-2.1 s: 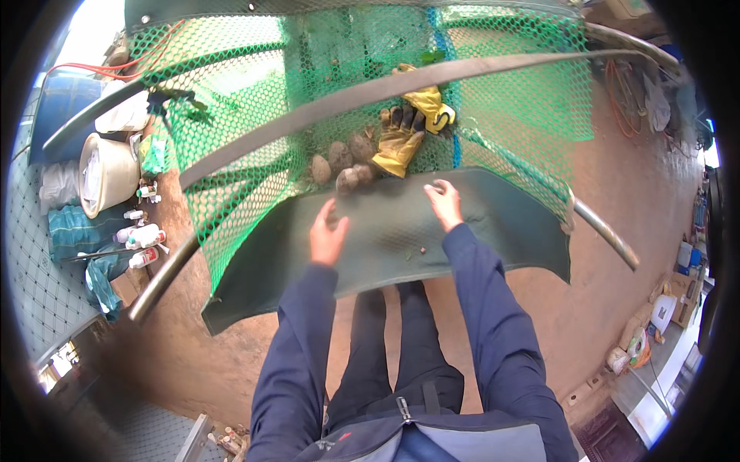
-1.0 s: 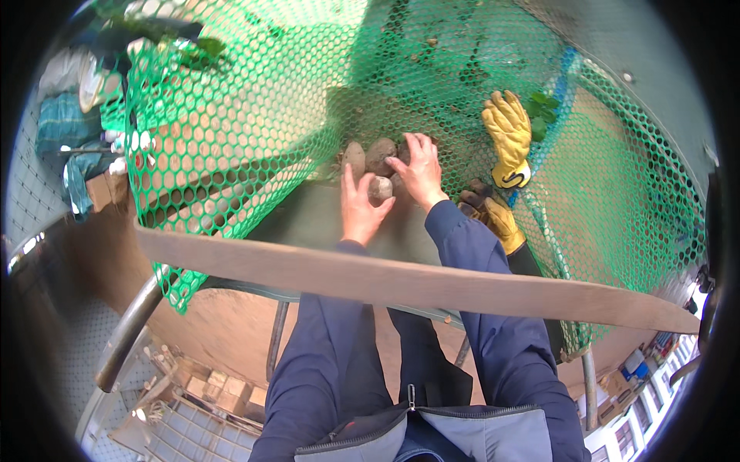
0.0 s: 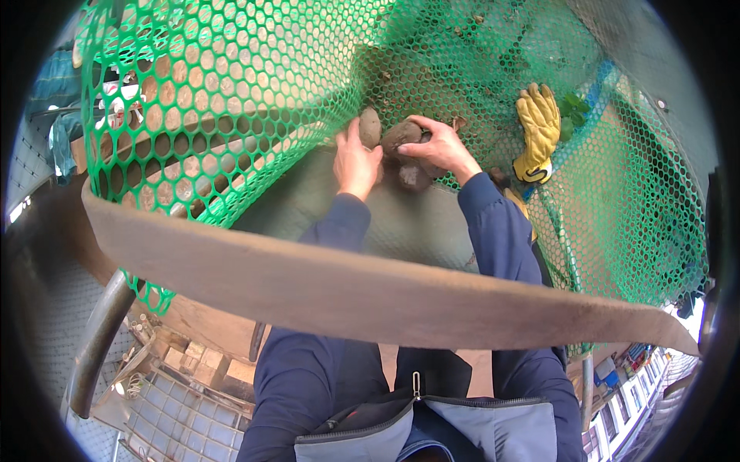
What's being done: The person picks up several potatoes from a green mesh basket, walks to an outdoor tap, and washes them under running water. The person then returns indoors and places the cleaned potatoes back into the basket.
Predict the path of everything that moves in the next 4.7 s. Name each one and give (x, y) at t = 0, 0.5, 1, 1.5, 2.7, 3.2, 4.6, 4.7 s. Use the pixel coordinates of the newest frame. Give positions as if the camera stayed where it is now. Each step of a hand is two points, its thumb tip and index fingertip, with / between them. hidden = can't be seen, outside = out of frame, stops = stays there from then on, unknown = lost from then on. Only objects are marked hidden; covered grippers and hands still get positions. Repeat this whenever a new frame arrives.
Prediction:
bunch of three potatoes: (371, 141) (373, 139) (394, 170) (457, 391) outside outside (630, 387) (634, 382)
pair of muddy potatoes: (412, 159) (451, 182) (435, 180) (479, 370) outside outside (588, 406) (601, 398)
left hand: (380, 151)/(352, 121) (382, 145)/(353, 117) (394, 164)/(383, 143) (415, 346)/(430, 284) outside (502, 459)/(494, 454) (635, 377)/(632, 379) (639, 373)/(636, 374)
right hand: (404, 151)/(411, 122) (452, 166)/(448, 157) (441, 162)/(427, 156) (489, 352)/(467, 320) outside outside/(482, 456) (584, 408)/(586, 404) (598, 398)/(599, 394)

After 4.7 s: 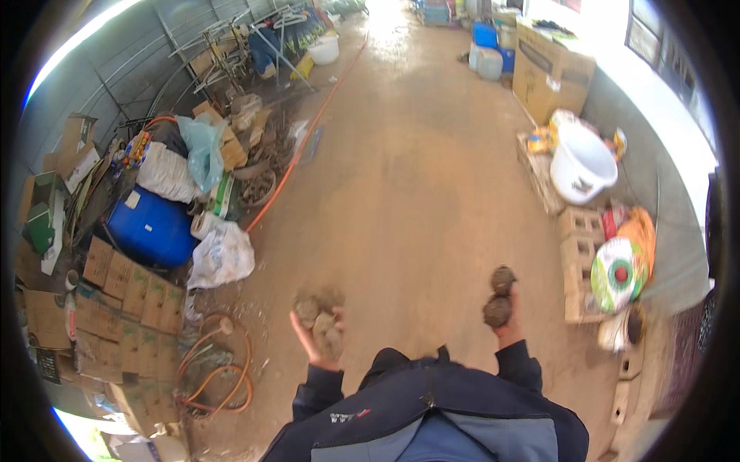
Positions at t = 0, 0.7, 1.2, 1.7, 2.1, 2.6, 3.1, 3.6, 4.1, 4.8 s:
bunch of three potatoes: (321, 320) (356, 85) (354, 53) (370, 24) (366, 21) (375, 7) (377, 3) outside stops
pair of muddy potatoes: (499, 297) (477, 115) (418, 46) (423, 31) (405, 18) (410, 8) (408, 4) outside outside outside
left hand: (294, 312)/(316, 301) (344, 81)/(357, 80) (345, 52)/(354, 51) (363, 22)/(369, 22) (360, 19)/(365, 20) (371, 5)/(374, 6) (372, 2)/(376, 2) outside stops
right hand: (513, 286)/(501, 285) (486, 108)/(482, 112) (422, 41)/(419, 44) (426, 27)/(424, 30) (408, 15)/(405, 18) (413, 6)/(410, 8) (410, 2)/(408, 4) outside outside outside

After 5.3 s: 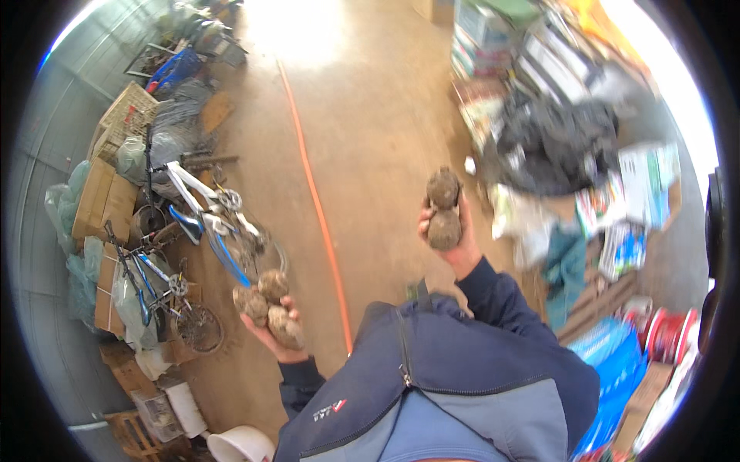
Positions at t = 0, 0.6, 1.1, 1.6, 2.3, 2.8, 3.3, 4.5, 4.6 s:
bunch of three potatoes: (269, 306) (271, 53) (255, 28) outside outside outside outside outside outside
pair of muddy potatoes: (444, 209) (395, 29) outside outside outside outside outside outside outside
left hand: (243, 315)/(253, 289) (255, 54)/(268, 48) (244, 30)/(249, 28) outside outside outside outside outside outside
right hand: (462, 192)/(429, 191) (406, 22)/(391, 25) outside outside outside outside outside outside outside

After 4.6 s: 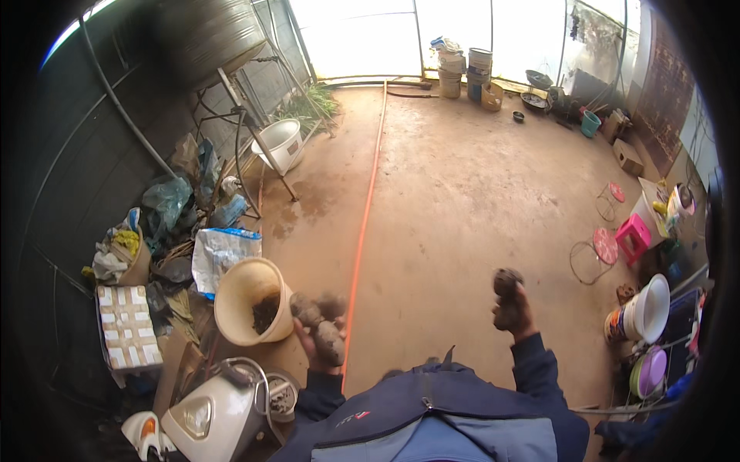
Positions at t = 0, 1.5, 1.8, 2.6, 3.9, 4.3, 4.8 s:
bunch of three potatoes: (321, 323) (320, 76) (319, 67) (304, 60) (297, 61) (298, 59) (304, 56)
pair of muddy potatoes: (506, 299) (366, 55) (366, 50) (320, 38) (307, 53) (319, 52) (336, 53)
plastic-covered metal-frame door: (361, 32) (361, 32) (361, 32) (361, 32) (334, 28) (347, 30) (366, 24)
left hand: (290, 322)/(314, 305) (311, 77)/(317, 75) (310, 67)/(315, 65) (298, 60)/(300, 60) (293, 62)/(293, 61) (293, 60)/(295, 60) (299, 56)/(303, 56)
right hand: (518, 286)/(501, 288) (364, 54)/(363, 57) (363, 48)/(363, 52) (320, 34)/(317, 39) (307, 53)/(307, 53) (320, 51)/(321, 51) (336, 53)/(339, 53)

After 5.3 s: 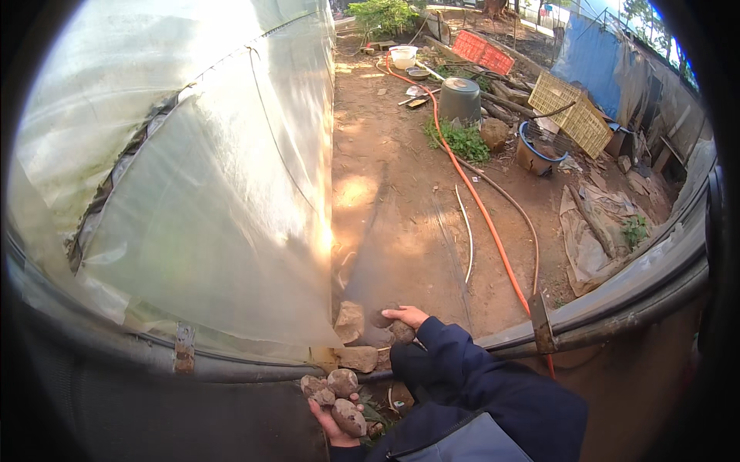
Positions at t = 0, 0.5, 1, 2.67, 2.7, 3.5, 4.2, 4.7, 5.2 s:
bunch of three potatoes: (336, 396) (340, 243) (340, 167) (337, 55) (337, 55) (344, 44) (361, 33) (367, 33) (372, 31)
pair of muddy potatoes: (392, 323) (457, 250) (431, 166) (379, 54) (377, 53) (388, 47) (397, 38) (389, 32) (385, 29)
left hand: (307, 400)/(324, 381) (316, 231)/(341, 231) (323, 160)/(339, 160) (332, 53)/(337, 54) (332, 53)/(336, 55) (340, 42)/(344, 43) (358, 32)/(361, 33) (363, 31)/(366, 33) (369, 30)/(372, 32)
right hand: (386, 312)/(386, 314) (463, 238)/(458, 240) (438, 157)/(436, 161) (383, 52)/(381, 53) (380, 50)/(379, 52) (391, 45)/(390, 46) (399, 36)/(399, 38) (391, 30)/(390, 32) (387, 28)/(385, 29)

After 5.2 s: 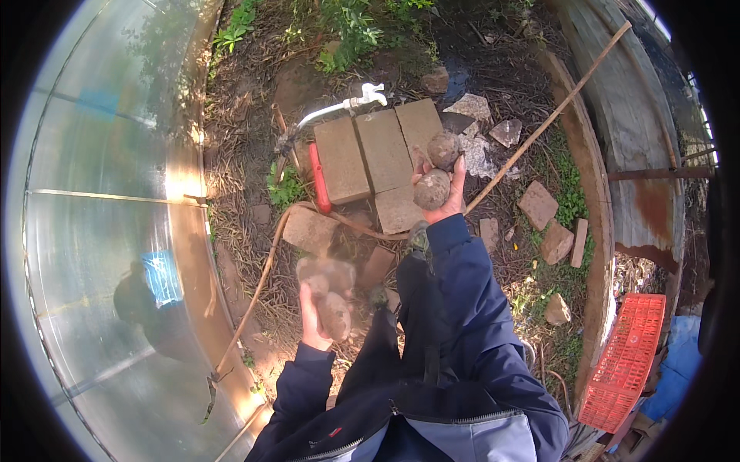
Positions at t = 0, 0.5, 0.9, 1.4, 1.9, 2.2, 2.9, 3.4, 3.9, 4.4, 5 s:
bunch of three potatoes: (327, 291) (340, 224) (334, 205) (344, 182) (363, 178) (380, 150) (388, 148) (389, 149) (390, 139) (387, 141) hidden
pair of muddy potatoes: (438, 170) (387, 99) (382, 81) (366, 75) (413, 123) (398, 138) (404, 154) (405, 150) (411, 149) (406, 147) (398, 144)
white plastic tap: (371, 95) (371, 95) (364, 96) (362, 97) (345, 102) stops
left hand: (301, 283)/(325, 273) (309, 213)/(333, 210) (308, 194)/(329, 194) (327, 169)/(349, 180) (352, 155)/(369, 163) (373, 142)/(380, 149) (392, 159)/(384, 144) (390, 162)/(397, 147) (395, 140)/(393, 133) (409, 137)/(407, 134) (398, 131)/(401, 136)
right hand: (463, 161)/(437, 152) (398, 81)/(378, 86) (378, 64)/(364, 78) (360, 60)/(352, 77) (417, 110)/(414, 118) (404, 130)/(403, 135) (411, 144)/(413, 149) (415, 143)/(417, 150) (410, 147)/(423, 147) (413, 142)/(414, 144) (401, 136)/(403, 135)

